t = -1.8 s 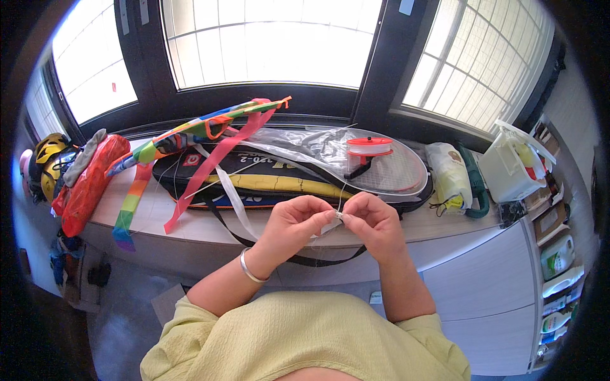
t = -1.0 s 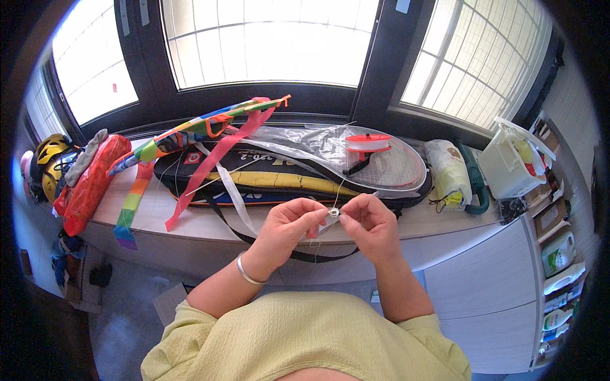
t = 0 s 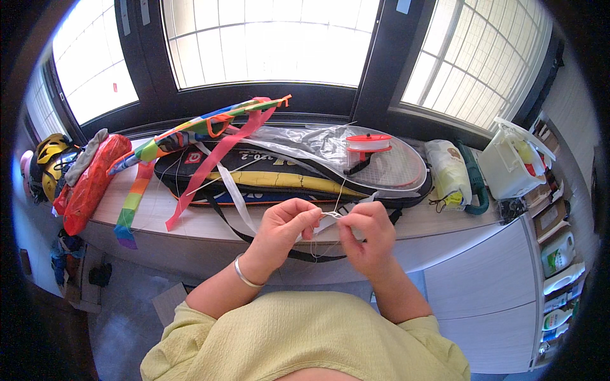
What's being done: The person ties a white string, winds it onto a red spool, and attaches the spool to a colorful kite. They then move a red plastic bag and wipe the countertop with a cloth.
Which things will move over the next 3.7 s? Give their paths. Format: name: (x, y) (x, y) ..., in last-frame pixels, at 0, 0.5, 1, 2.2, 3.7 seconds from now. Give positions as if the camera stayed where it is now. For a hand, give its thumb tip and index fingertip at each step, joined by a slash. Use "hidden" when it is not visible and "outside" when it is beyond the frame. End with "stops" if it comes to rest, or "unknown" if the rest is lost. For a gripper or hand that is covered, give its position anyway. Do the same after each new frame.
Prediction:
white string: (334, 214) (333, 222) (333, 238) (330, 250) (345, 249)
left hand: (315, 212)/(318, 216) (314, 215)/(318, 217) (320, 244)/(325, 237) (314, 279)/(316, 273) (248, 256)/(257, 242)
right hand: (343, 225)/(348, 219) (352, 244)/(360, 238) (345, 266)/(346, 264) (366, 264)/(364, 256) (369, 253)/(367, 251)

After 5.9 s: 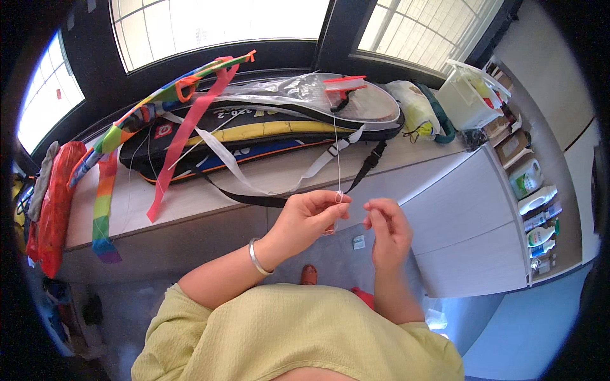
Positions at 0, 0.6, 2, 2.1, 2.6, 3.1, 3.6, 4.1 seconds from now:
white string: (339, 195) (323, 187) (321, 191) (316, 191) (291, 181) (302, 189) (348, 189) (373, 183)
left hand: (343, 203)/(350, 203) (316, 197)/(322, 199) (312, 193)/(315, 197) (308, 193)/(311, 198) (281, 187)/(290, 193) (293, 220)/(302, 221) (241, 223)/(247, 232) (286, 256)/(293, 247)
right hand: (369, 212)/(368, 201) (340, 186)/(339, 183) (329, 251)/(331, 236) (330, 257)/(332, 241) (355, 258)/(360, 253) (317, 204)/(314, 199) (406, 213)/(397, 200) (446, 237)/(440, 217)

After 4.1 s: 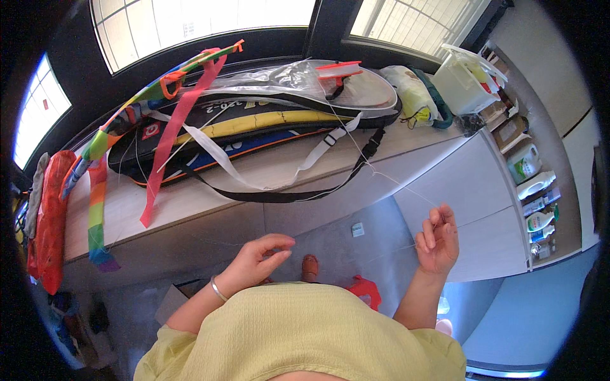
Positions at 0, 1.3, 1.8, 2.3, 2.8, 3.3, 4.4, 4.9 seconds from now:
white string: (373, 171) (284, 207) (309, 238) (340, 232) (366, 231) (341, 250) (306, 229) (339, 211)
left hand: (286, 251)/(293, 241) (255, 248)/(261, 248) (268, 256)/(273, 258) (300, 269)/(302, 266) (362, 247)/(365, 243) (338, 260)/(341, 261) (282, 233)/(288, 238) (292, 238)/(292, 228)
right hand: (450, 226)/(443, 205) (345, 246)/(334, 258) (346, 286)/(356, 258) (393, 277)/(423, 232) (400, 298)/(420, 248) (401, 243)/(401, 223) (314, 235)/(312, 230) (353, 211)/(348, 207)

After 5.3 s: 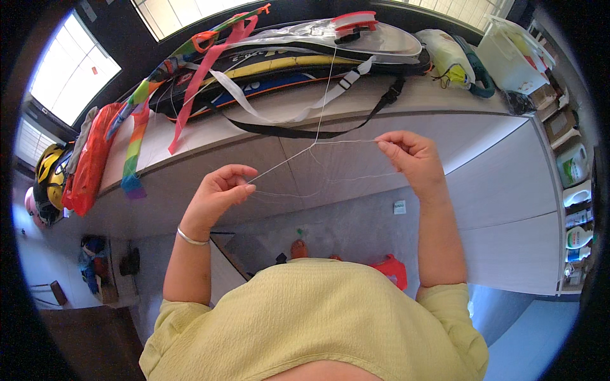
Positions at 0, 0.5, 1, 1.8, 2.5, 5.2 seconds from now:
white string: (314, 145) (310, 141) (308, 139) (291, 138) (259, 181) (360, 187)
red spool with black handle: (354, 22) (354, 22) (354, 22) (349, 27) (425, 65) hidden
left hand: (253, 187)/(255, 173) (254, 190)/(257, 191) (253, 175)/(259, 179) (248, 173)/(254, 178) (221, 162)/(229, 165) (323, 166)/(322, 170)
right hand: (383, 144)/(379, 142) (376, 147)/(372, 148) (364, 160)/(356, 159) (370, 36)/(354, 14) (436, 68)/(433, 66) unknown

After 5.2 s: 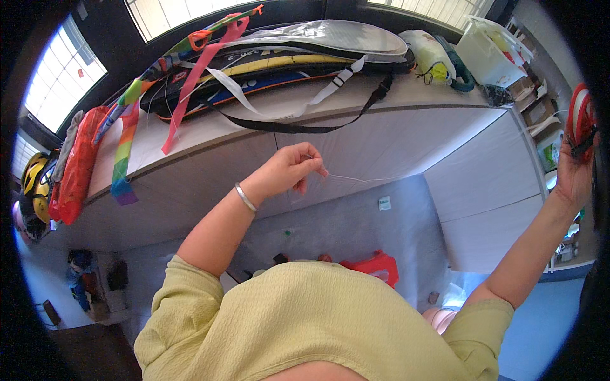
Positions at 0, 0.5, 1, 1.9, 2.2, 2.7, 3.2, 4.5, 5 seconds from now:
white string: (357, 179) (372, 191) (338, 178) (375, 185) (386, 198) (379, 193) (352, 180) (332, 171) (321, 134)
red spool with black handle: (581, 119) (581, 142) (499, 171) (368, 181) (393, 173) (382, 167) (365, 162) (568, 174) (561, 166)
left hand: (321, 160)/(319, 164) (331, 167)/(328, 171) (352, 149)/(348, 154) (366, 196)/(363, 188) (374, 201)/(368, 194) (367, 181)/(366, 173) (352, 171)/(348, 161) (263, 134)/(264, 122) (229, 108)/(243, 94)

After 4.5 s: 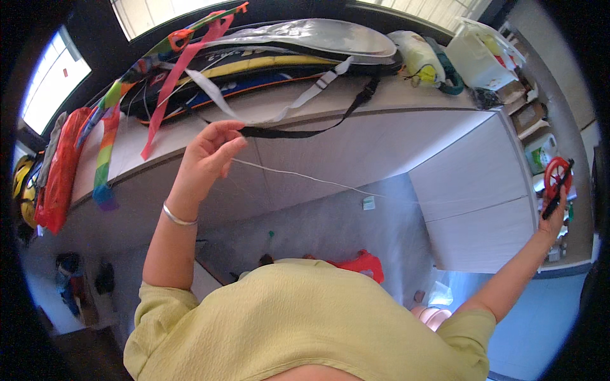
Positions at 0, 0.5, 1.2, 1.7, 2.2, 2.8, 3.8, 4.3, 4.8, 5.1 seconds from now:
white string: (315, 178) (302, 142) (283, 211) hidden hidden hidden hidden hidden hidden hidden
red spool with black handle: (558, 181) (550, 173) (538, 160) (416, 151) (342, 173) (331, 169) (354, 197) (383, 198) (428, 184) (412, 188)
left hand: (243, 140)/(245, 126) (207, 114)/(222, 99) (191, 198)/(190, 174) (353, 190)/(356, 150) (325, 181)/(334, 162) (309, 189)/(307, 168) (343, 233)/(337, 217) (334, 201)/(335, 173) (353, 191)/(360, 153) (372, 193)/(379, 185)

